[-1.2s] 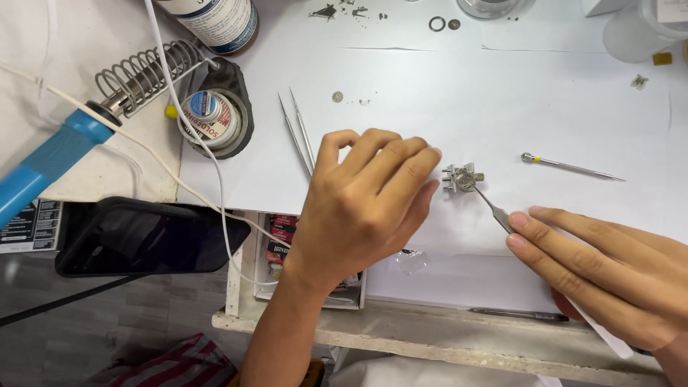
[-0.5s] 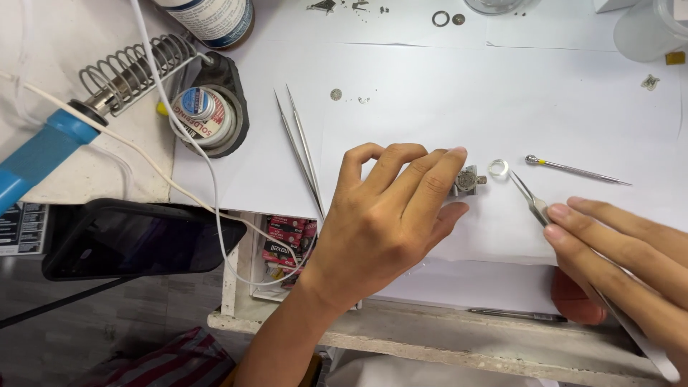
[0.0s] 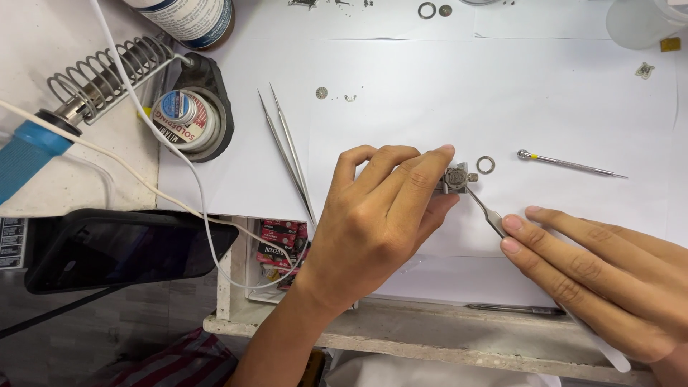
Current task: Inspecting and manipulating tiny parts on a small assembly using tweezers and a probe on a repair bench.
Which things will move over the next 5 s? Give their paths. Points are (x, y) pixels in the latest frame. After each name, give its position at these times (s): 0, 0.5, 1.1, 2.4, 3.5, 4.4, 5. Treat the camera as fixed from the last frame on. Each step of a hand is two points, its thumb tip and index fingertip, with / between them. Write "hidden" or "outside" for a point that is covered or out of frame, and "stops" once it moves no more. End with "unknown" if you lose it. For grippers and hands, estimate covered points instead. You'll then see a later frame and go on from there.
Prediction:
steel tweezers with wide flat grip: (537, 271) (534, 266) (573, 255) (523, 280) (568, 241) (573, 257) (575, 258)
left hand: (458, 182)/(446, 153) (455, 182)/(445, 151) (472, 202)/(452, 146) (449, 195)/(449, 127) (462, 195)/(445, 124) (455, 186)/(451, 127) (458, 187)/(453, 127)
right hand: (568, 305)/(508, 242) (561, 306)/(509, 241) (570, 262)/(545, 220) (544, 280)/(500, 250) (531, 229)/(528, 214) (522, 219)/(523, 213) (521, 220)/(527, 213)

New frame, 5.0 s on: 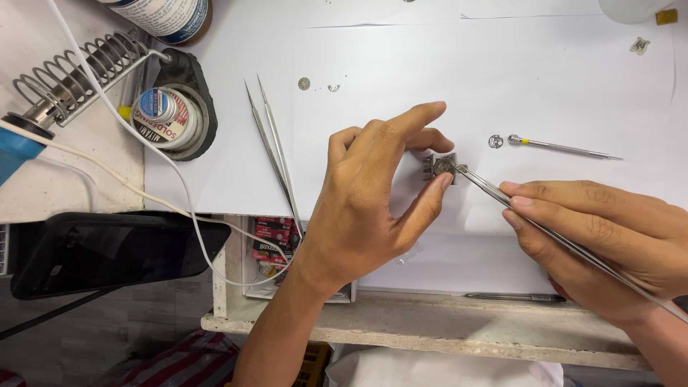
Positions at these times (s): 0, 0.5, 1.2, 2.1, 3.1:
steel tweezers with wide flat grip: (570, 246) (585, 240) (564, 236) (558, 238) (629, 198)
small round openwork metal plate: (496, 141) (496, 141) (496, 141) (498, 144) (531, 164)
left hand: (448, 176)/(437, 115) (445, 178)/(449, 124) (458, 183)/(442, 113) (433, 163)/(435, 76) (434, 179)/(439, 104)
right hand: (514, 208)/(519, 201) (582, 218)/(577, 191) (542, 225)/(529, 203) (568, 251)/(537, 213) (653, 209)/(645, 186)

